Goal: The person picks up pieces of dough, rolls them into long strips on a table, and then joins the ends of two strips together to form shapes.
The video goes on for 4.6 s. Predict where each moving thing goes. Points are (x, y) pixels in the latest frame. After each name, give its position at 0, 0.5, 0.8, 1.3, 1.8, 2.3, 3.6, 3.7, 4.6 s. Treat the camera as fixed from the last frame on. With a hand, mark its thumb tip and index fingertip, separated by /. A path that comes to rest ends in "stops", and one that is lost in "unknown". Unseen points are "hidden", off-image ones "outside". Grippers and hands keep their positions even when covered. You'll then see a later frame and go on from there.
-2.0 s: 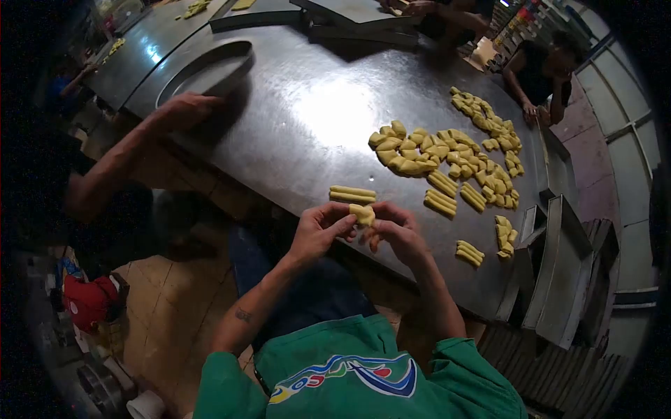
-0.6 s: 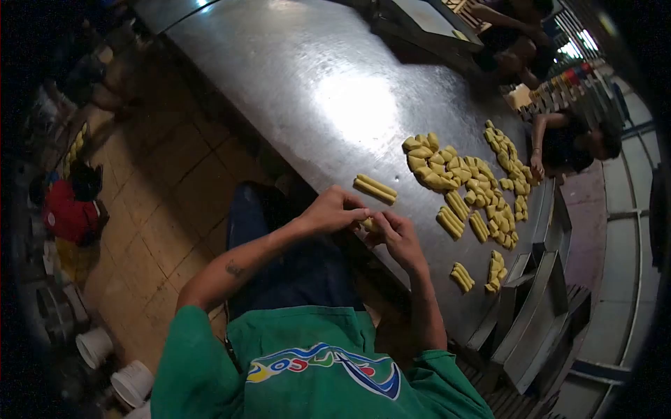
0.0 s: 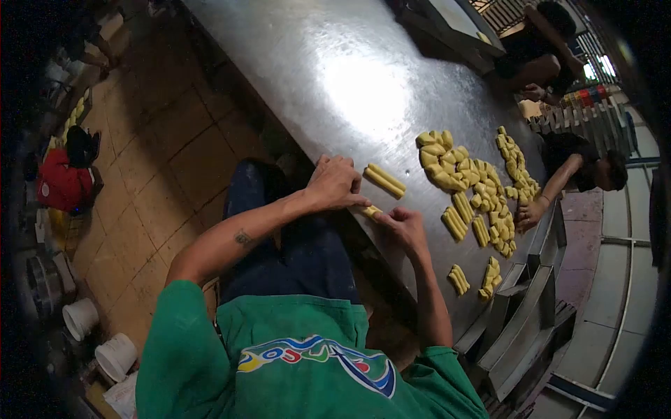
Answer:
yellow dough piece: (370, 211) (375, 211) (368, 215) (372, 209) (370, 211) (373, 212) (374, 203) (375, 203) (382, 182)
left hand: (366, 208)/(351, 195) (365, 211)/(349, 192) (366, 203)/(354, 185) (370, 201)/(349, 185) (366, 204)/(351, 184) (371, 202)/(356, 181) (375, 187)/(357, 175) (374, 185)/(358, 174) (379, 160)/(380, 156)
right hand: (378, 216)/(384, 223) (375, 222)/(392, 223) (374, 207)/(398, 223) (381, 211)/(401, 219) (380, 210)/(402, 226) (373, 207)/(406, 217) (387, 202)/(405, 216) (392, 198)/(404, 214) (412, 184)/(413, 178)

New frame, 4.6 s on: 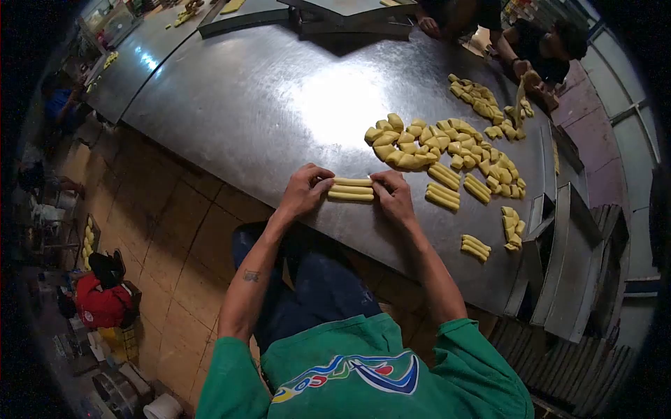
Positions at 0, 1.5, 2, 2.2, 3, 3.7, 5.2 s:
yellow dough piece: (350, 196) (471, 222) stops
pair of yellow dough strips: (351, 185) (473, 214) (476, 219) stops
left hand: (330, 180)/(331, 176) (381, 218)/(384, 216) (355, 221)/(358, 222) (357, 222)/(359, 222) (354, 227)/(356, 224) (354, 225)/(357, 224) (346, 219)/(328, 212)
right hand: (376, 184)/(374, 178) (480, 212)/(479, 202) (511, 214)/(514, 214) (510, 214)/(514, 210) (508, 221)/(514, 222) (368, 226)/(366, 218) (348, 223)/(374, 229)

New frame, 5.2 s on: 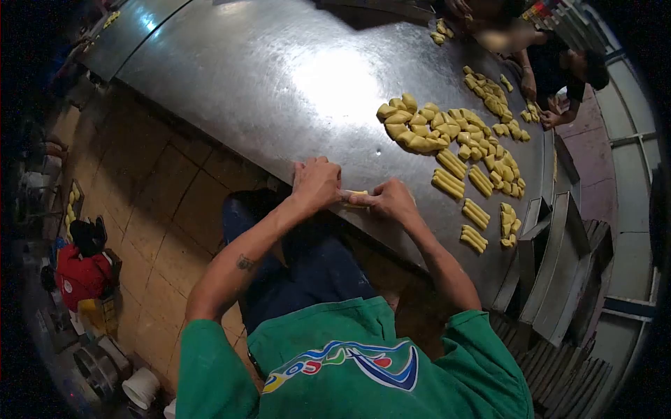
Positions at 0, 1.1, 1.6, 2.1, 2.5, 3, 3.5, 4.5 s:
right hand: (353, 199)/(378, 208) (366, 207)/(388, 203) (367, 196)/(402, 201) (362, 198)/(397, 204) (362, 189)/(392, 189) (366, 189)/(396, 195) (360, 183)/(399, 186) (384, 199)/(384, 192)

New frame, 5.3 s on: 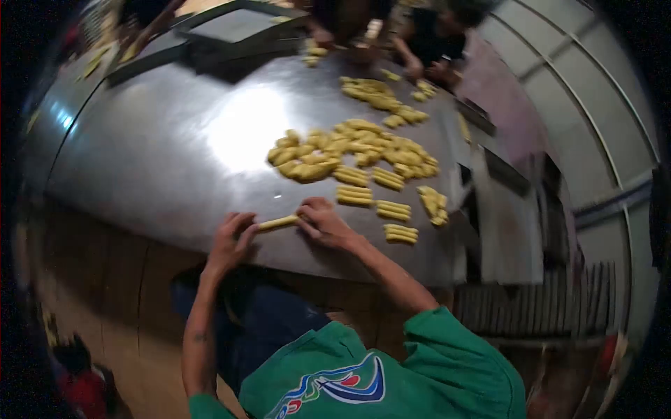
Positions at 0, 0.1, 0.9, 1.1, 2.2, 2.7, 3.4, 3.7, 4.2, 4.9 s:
yellow dough piece: hidden hidden (406, 153) (325, 180) (273, 255) (273, 255) (276, 253) (277, 252) (276, 253) (275, 247)
left hand: (255, 226)/(253, 218) (249, 232)/(248, 222) (254, 234)/(252, 227) (281, 221)/(289, 223) (271, 256)/(274, 252) (265, 253)/(253, 251) (267, 263)/(250, 253) (271, 251)/(256, 244) (270, 247)/(252, 244) (266, 256)/(246, 245)
right hand: (299, 226)/(303, 215) (327, 202)/(334, 193) (411, 150)/(408, 151) (343, 178)/(336, 172) (276, 247)/(275, 238) (279, 246)/(289, 245) (285, 258)/(306, 251) (273, 255)/(302, 248) (273, 253)/(302, 239) (283, 258)/(301, 240)

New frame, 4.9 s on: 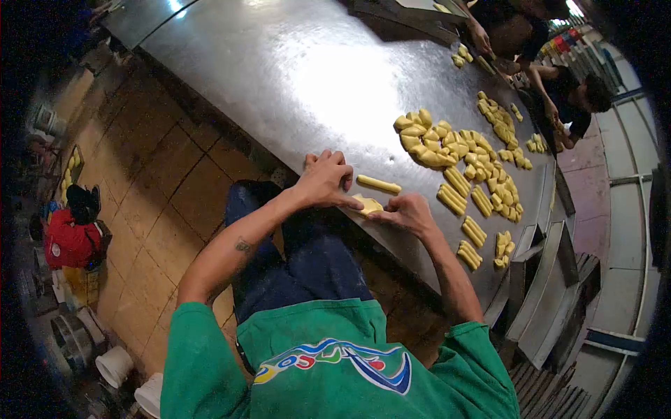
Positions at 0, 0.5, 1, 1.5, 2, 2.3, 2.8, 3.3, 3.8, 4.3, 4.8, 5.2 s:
yellow dough piece: (368, 205) (368, 207) (365, 208) (366, 209) (367, 203) (365, 202) (367, 200) (376, 200) (380, 185) stops
left hand: (358, 209)/(342, 188) (359, 210)/(342, 192) (359, 205)/(346, 189) (357, 201)/(344, 185) (361, 199)/(339, 183) (360, 196)/(339, 179) (361, 188)/(344, 177) (354, 200)/(354, 192) (364, 172)/(363, 169) (371, 186)/(374, 173) (363, 187)/(367, 165) (364, 185)/(367, 169)
right hand: (371, 218)/(391, 212) (376, 214)/(400, 223) (375, 212)/(400, 220) (373, 211)/(400, 221) (372, 201)/(404, 208) (375, 201)/(405, 209) (383, 194)/(399, 206) (399, 206)/(399, 199) (404, 184)/(404, 179) (389, 196)/(393, 182) (480, 194)/(482, 185) (508, 249)/(509, 248)

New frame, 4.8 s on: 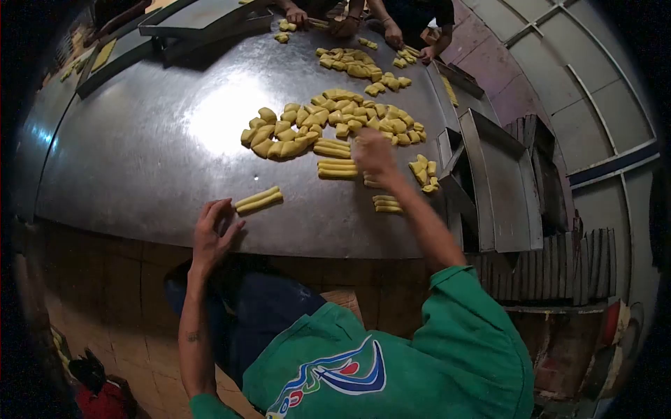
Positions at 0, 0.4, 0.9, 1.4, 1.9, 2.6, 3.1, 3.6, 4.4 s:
yellow dough piece: hidden hidden hidden (318, 206) (263, 236) (262, 242) (268, 244) (262, 237) (265, 232)
left hand: (240, 222)/(231, 202) (239, 221)/(232, 206) (238, 223)/(232, 207) (278, 222)/(277, 210) (243, 235)/(248, 229) (256, 250)/(254, 237) (264, 239)/(265, 237) (245, 238)/(235, 234) (262, 238)/(242, 234)
right hand: (358, 146)/(356, 136) (429, 171)/(431, 169) (428, 148)/(430, 146) (326, 191)/(317, 185) (271, 235)/(267, 237) (267, 242)/(263, 238) (269, 238)/(270, 240) (272, 231)/(286, 231) (264, 240)/(291, 224)

